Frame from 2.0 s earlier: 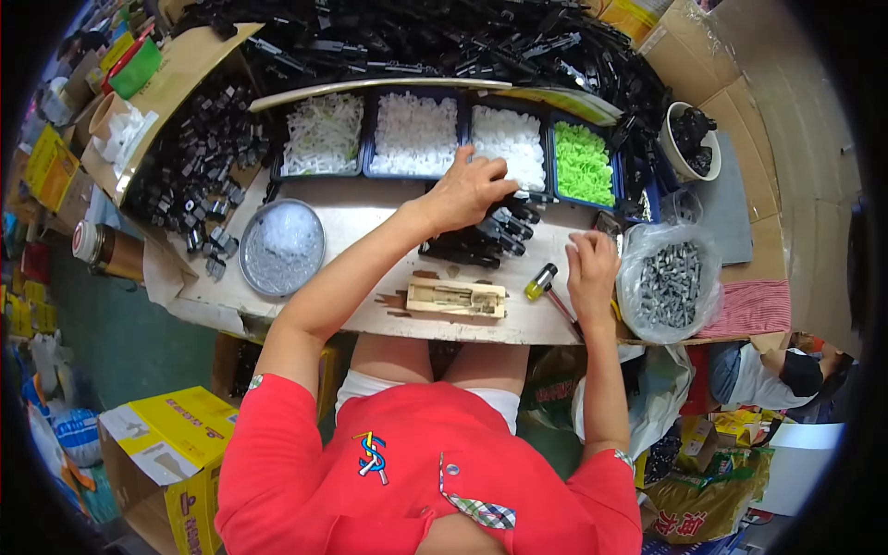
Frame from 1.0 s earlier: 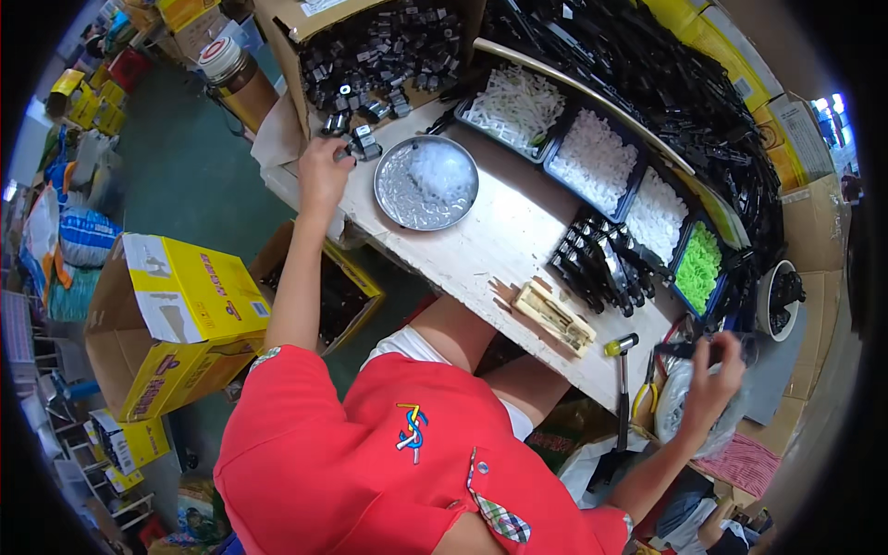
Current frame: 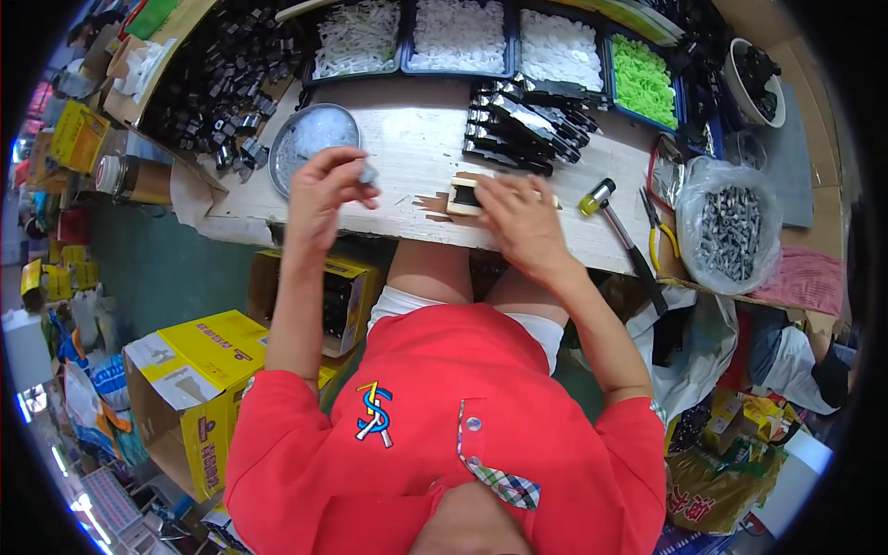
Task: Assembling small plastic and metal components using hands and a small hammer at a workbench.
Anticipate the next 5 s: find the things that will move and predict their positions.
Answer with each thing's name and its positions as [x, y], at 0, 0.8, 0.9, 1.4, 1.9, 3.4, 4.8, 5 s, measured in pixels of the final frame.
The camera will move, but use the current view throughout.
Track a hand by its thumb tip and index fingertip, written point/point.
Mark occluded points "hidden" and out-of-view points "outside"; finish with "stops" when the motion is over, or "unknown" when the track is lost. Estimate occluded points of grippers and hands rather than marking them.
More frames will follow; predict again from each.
long black plastic housing: [488, 198] [491, 200] [498, 204] [476, 201] [476, 201] hidden [494, 200] [507, 201]
small black and silver metal cap: [366, 175] [467, 193] stops
small white plastic insert: hidden hidden hidden hidden [438, 22] [498, 191] [481, 191] [486, 197]
tiny metal spring: hidden hidden hidden hidden [666, 159] [506, 197] [501, 192] [541, 200]
left hand: [356, 165]/[360, 155] [458, 191]/[453, 190] [462, 186]/[455, 182] [424, 44]/[413, 36] [428, 24]/[431, 17] [494, 199]/[501, 182] [477, 198]/[473, 183] [482, 173]/[478, 165]
right hand: [492, 211]/[482, 186] [539, 204]/[539, 191] [590, 189]/[592, 178] [650, 181]/[649, 180] [658, 180]/[661, 172] [516, 201]/[517, 194] [510, 197]/[508, 191] [546, 204]/[548, 200]

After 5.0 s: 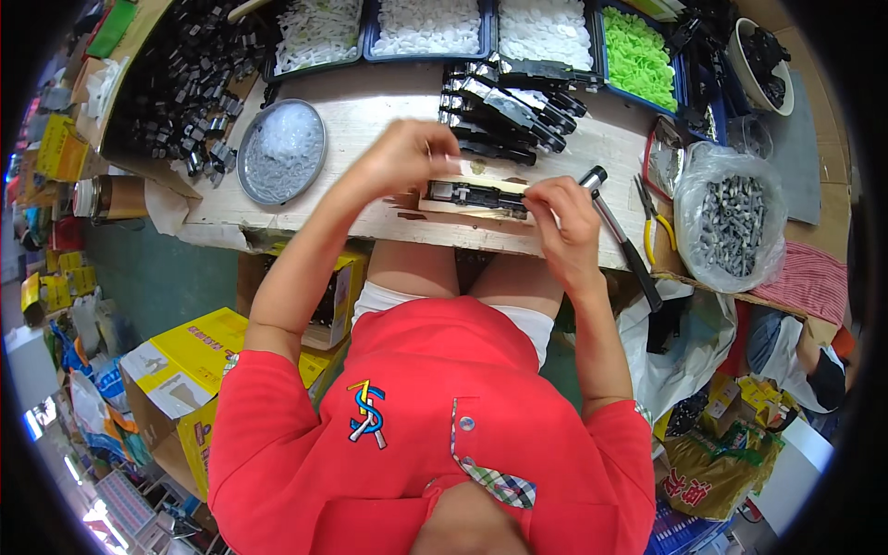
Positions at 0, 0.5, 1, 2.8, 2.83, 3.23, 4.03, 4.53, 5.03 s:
small white plastic catch: hidden hidden [525, 9] [469, 189] [469, 190] [463, 194] [446, 198] [446, 198] hidden
small green plastic piece: hidden hidden hidden hidden hidden hidden hidden [621, 56] [595, 90]
tiny metal spring: [523, 197] [542, 202] [551, 202] [487, 195] [485, 195] hidden hidden hidden hidden
left hand: [458, 167]/[455, 157] [509, 29]/[514, 32] [508, 13]/[514, 9] [466, 201]/[472, 181] [465, 202]/[469, 178] [467, 208]/[468, 186] [615, 69]/[616, 68] [603, 54]/[608, 57] [594, 86]/[599, 81]
right hand: [529, 200]/[531, 197] [552, 207]/[554, 201] [558, 207]/[562, 201] [495, 204]/[496, 199] [492, 206]/[493, 201] [488, 212]/[480, 199] [658, 171]/[660, 164] [660, 171]/[655, 165] [661, 166]/[659, 159]

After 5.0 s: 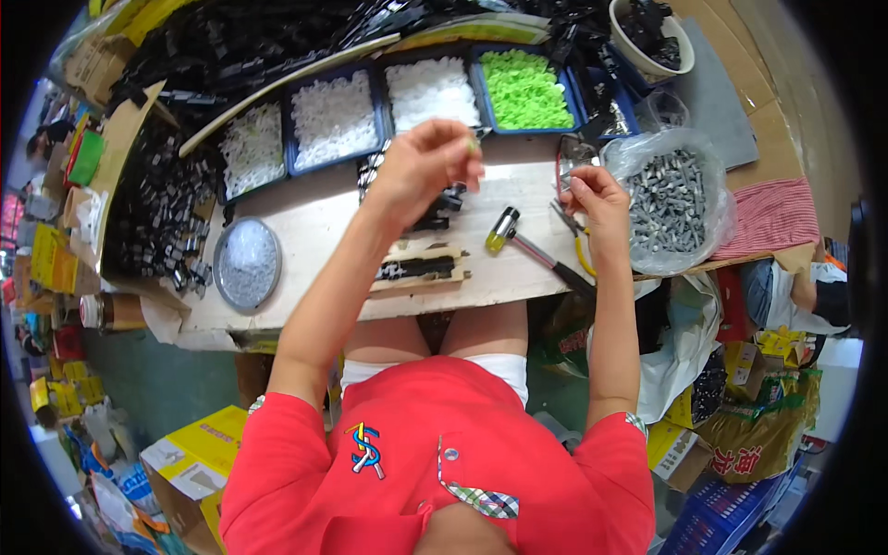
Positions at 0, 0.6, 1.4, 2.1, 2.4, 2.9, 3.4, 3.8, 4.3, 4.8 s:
small green plastic piece: [472, 144] [419, 264] [409, 261] [406, 266] hidden hidden hidden [414, 264] stops
tiny metal spring: [570, 175] [424, 249] [412, 266] hidden hidden hidden hidden hidden hidden hidden
left hand: [466, 143]/[472, 135] [407, 267]/[411, 257] [399, 266]/[402, 256] [402, 275]/[398, 269] [404, 275]/[402, 273] [403, 277]/[402, 273] [408, 272]/[407, 257] [319, 179]/[307, 165] [266, 134]/[270, 126] [281, 140]/[285, 127]
right hand: [570, 183]/[567, 176] [430, 235]/[429, 229] [424, 265]/[420, 255] [426, 268]/[425, 266] [427, 269]/[424, 267] [424, 271]/[419, 268] [622, 188]/[621, 180] [660, 224]/[668, 210] [660, 221]/[661, 206] [659, 217]/[662, 209]

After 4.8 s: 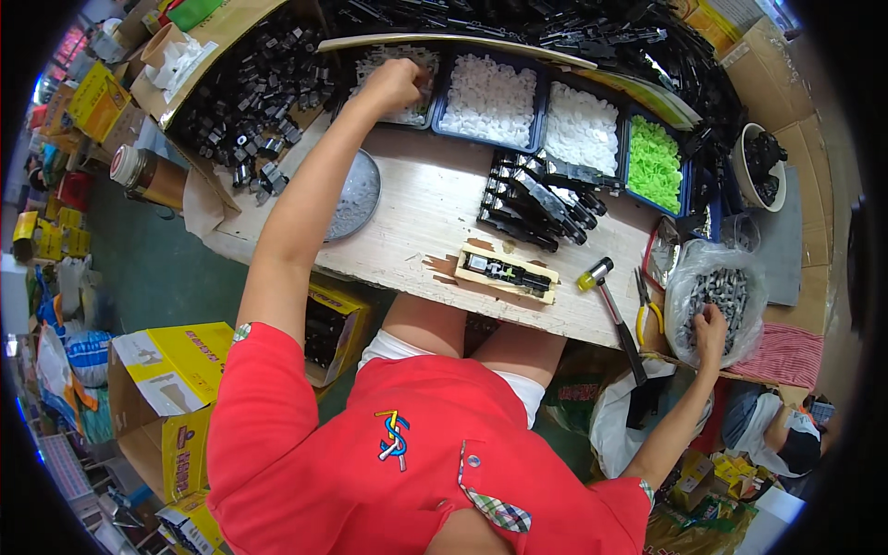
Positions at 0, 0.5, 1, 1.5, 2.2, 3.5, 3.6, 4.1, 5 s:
thin whitish plastic lever: hidden [401, 69] [364, 134] [355, 193] [424, 213] [499, 269] [502, 269] hidden hidden
slim grey igniter part: [702, 311] [705, 312] [716, 311] [709, 288] [526, 272] [541, 283] [540, 282] [532, 277] [527, 276]
left hand: [418, 91]/[426, 81] [409, 66]/[410, 57] [359, 130]/[352, 123] [355, 193]/[356, 193] [413, 214]/[415, 204] [498, 276]/[504, 256] stops
right hand: [699, 317]/[704, 312] [701, 317]/[706, 309] [711, 310]/[718, 303] [705, 288]/[714, 281] [541, 280]/[543, 263] [556, 287]/[549, 280] [556, 289]/[552, 284] [543, 282]/[542, 281] [539, 274]/[536, 276]

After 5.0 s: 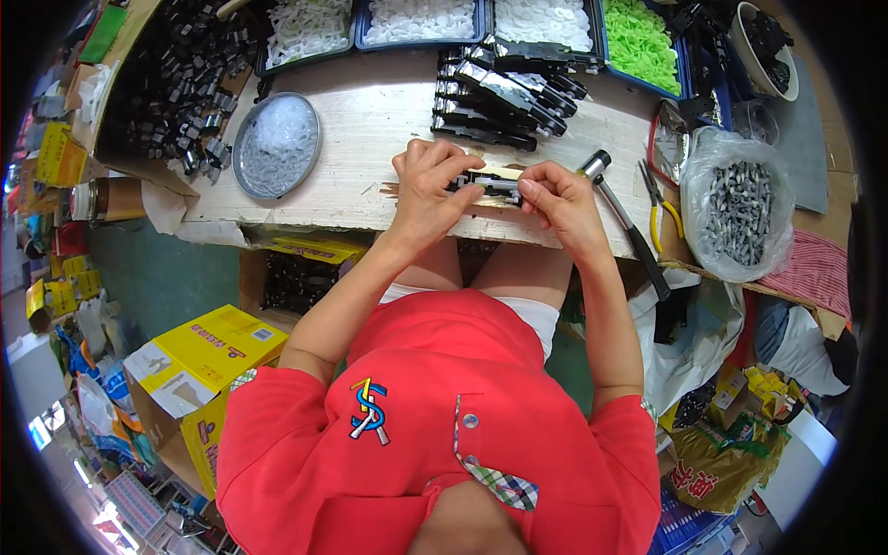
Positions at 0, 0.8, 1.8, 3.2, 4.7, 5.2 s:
small yellow-faced hammer: [623, 218] [623, 218] [623, 218] [623, 218] [619, 213] [595, 228]
black plastic cover: hidden hidden hidden [673, 96] [488, 178] [490, 180]
left hand: [477, 192]/[478, 169] [479, 193]/[478, 175] [476, 192]/[470, 191] [479, 194]/[476, 171] [447, 195]/[480, 181] [428, 191]/[483, 184]
right hand: [521, 181]/[518, 183] [524, 182]/[528, 186] [526, 184]/[535, 185] [671, 118]/[677, 83] [605, 195]/[614, 175] [584, 216]/[585, 197]

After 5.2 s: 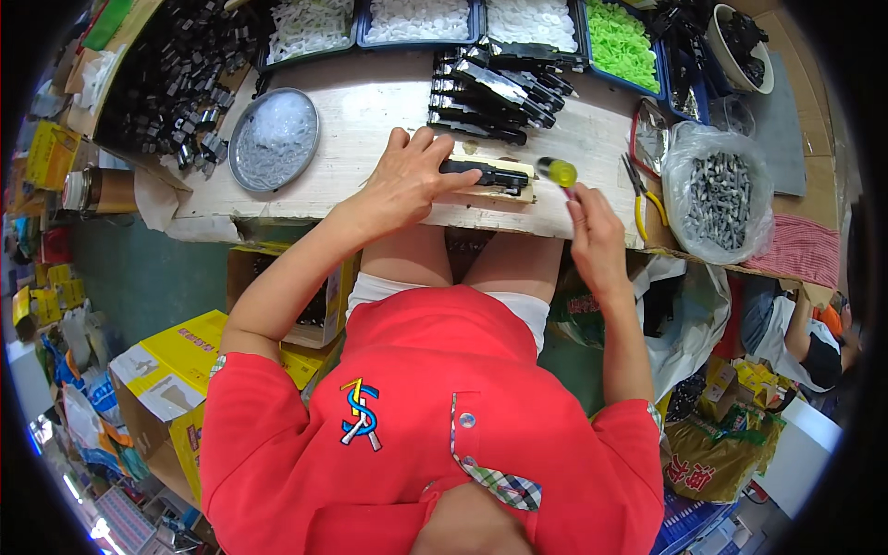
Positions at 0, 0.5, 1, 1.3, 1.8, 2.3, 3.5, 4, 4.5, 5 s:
small yellow-faced hammer: [584, 215] [562, 216] [566, 218] [536, 219] [527, 153] [561, 190] [595, 205] stops
long black plastic housing: [483, 178] [487, 178] [485, 178] [486, 173] [479, 174] [488, 179] [528, 66] [513, 65] stops
black plastic cover: [483, 173] [486, 174] [484, 173] [483, 171] [475, 170] [488, 176] [528, 63] [513, 64] stops
left hand: [424, 184]/[477, 176] [434, 176]/[477, 177] [441, 176]/[475, 157] [440, 173]/[465, 132] [465, 215]/[478, 192] [450, 189]/[470, 172] [502, 80]/[525, 67] [293, 116]/[285, 101] [220, 175]/[217, 170] [218, 175]/[211, 169]
right hand: [574, 205]/[574, 187] [536, 199]/[541, 178] [535, 198]/[534, 180] [508, 194]/[500, 163] [497, 134]/[499, 126] [531, 170]/[529, 154] [588, 8]/outside outside outside outside

